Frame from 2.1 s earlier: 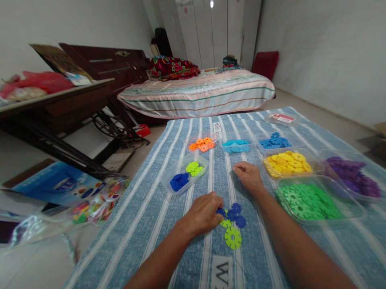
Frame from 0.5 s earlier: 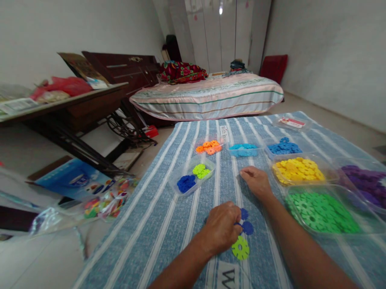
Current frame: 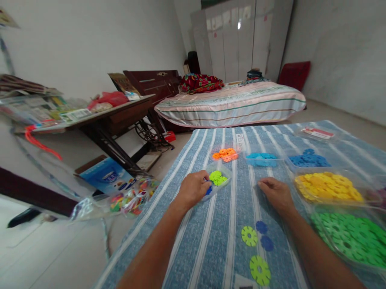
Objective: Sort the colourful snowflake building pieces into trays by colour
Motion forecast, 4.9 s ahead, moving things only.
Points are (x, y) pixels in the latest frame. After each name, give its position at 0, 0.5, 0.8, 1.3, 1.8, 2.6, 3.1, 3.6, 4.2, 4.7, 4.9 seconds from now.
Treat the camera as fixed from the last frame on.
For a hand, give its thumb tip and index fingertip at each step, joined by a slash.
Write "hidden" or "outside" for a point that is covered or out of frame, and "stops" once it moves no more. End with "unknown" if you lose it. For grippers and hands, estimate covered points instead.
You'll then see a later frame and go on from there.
small lime green snowflake piece: (249, 236) (249, 236) (249, 236) (249, 236) (249, 236) (249, 236) (249, 236) (257, 241) (219, 174) hidden hidden
dark blue snowflake piece: (261, 227) (261, 227) (261, 227) (267, 221) hidden hidden hidden hidden hidden hidden hidden
dark blue snowflake piece: (267, 243) (267, 243) (267, 243) (267, 243) (268, 235) hidden hidden hidden hidden hidden hidden
left hand: (210, 185)/(210, 185) (206, 177)/(203, 177) (261, 230)/(254, 224) (271, 246)/(265, 235) (268, 240)/(267, 239) (204, 178)/(201, 176) (248, 236)/(243, 231) (256, 243)/(251, 239) (217, 176)/(217, 178) (223, 177)/(223, 179) (247, 233)/(239, 234)

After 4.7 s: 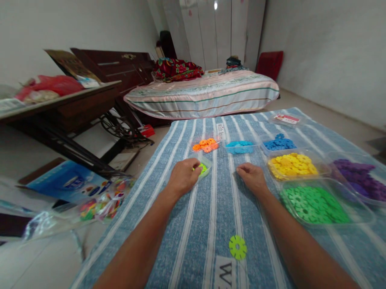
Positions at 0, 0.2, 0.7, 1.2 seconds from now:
large lime green snowflake piece: (238, 246) (238, 246) (239, 246) (200, 184)
left hand: (201, 170)/(201, 172) (224, 221)/(218, 223) (239, 257)/(237, 246) (199, 183)/(201, 184)

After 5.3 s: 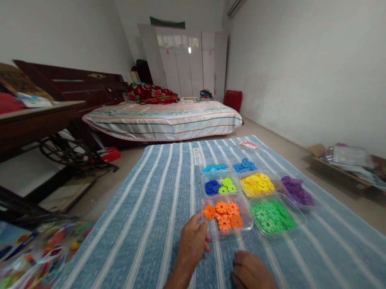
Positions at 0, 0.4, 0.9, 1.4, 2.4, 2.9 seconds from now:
left hand: (205, 223)/(206, 217) (214, 219)/(209, 213) (216, 221)/(209, 213) stops

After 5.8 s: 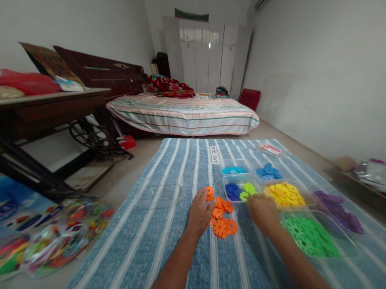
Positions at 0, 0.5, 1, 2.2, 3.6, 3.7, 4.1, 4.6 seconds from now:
clear tray for dark blue and lime pieces: (241, 189) (212, 215) (211, 170) (180, 168) stops
clear tray for light blue pieces: (234, 169) (234, 169) (234, 169) (230, 171) (221, 181) (221, 181) (219, 179) (222, 154)
right hand: (253, 204)/(250, 205) (224, 218)/(226, 225) (217, 172)/(217, 176) (236, 182)/(233, 184) (230, 192)/(229, 189) (228, 196)/(227, 191) (226, 195)/(226, 193) (226, 164)/(224, 166)

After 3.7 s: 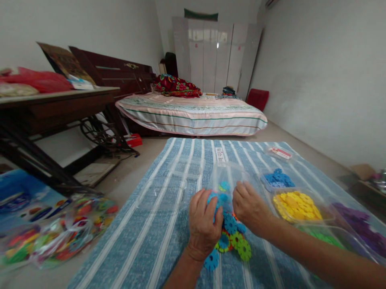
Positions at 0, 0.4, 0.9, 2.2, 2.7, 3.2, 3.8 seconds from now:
clear tray for light blue pieces: (228, 186) (226, 184) (229, 156) (233, 162) stops
clear tray for medium blue pieces: (278, 179) (278, 179) (278, 179) (234, 227) (214, 219) (280, 165) (274, 179)
left hand: (220, 210)/(219, 200) (224, 214)/(229, 212) (216, 213)/(223, 208) (199, 196)/(207, 194) (183, 194)/(202, 197) (208, 201)/(209, 196) (211, 202)/(210, 197)
right hand: (234, 202)/(234, 197) (233, 202)/(233, 199) (232, 167)/(230, 168) (254, 238)/(257, 245) (244, 212)/(242, 214) (279, 172)/(279, 173) (284, 208)/(289, 211)

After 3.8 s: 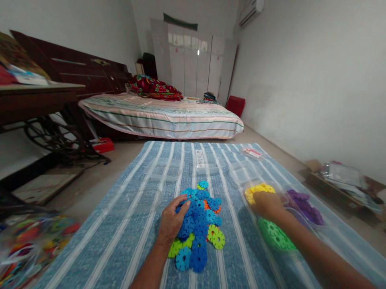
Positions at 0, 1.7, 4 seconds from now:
clear tray for yellow pieces: (259, 193) (219, 189) (256, 199)
clear tray for green pieces: (279, 233) (279, 233) (214, 208)
left hand: (189, 203)/(188, 199) (174, 199)/(183, 199) (176, 199)/(187, 200)
right hand: (253, 201)/(257, 203) (246, 187)/(245, 196) (236, 186)/(233, 191)

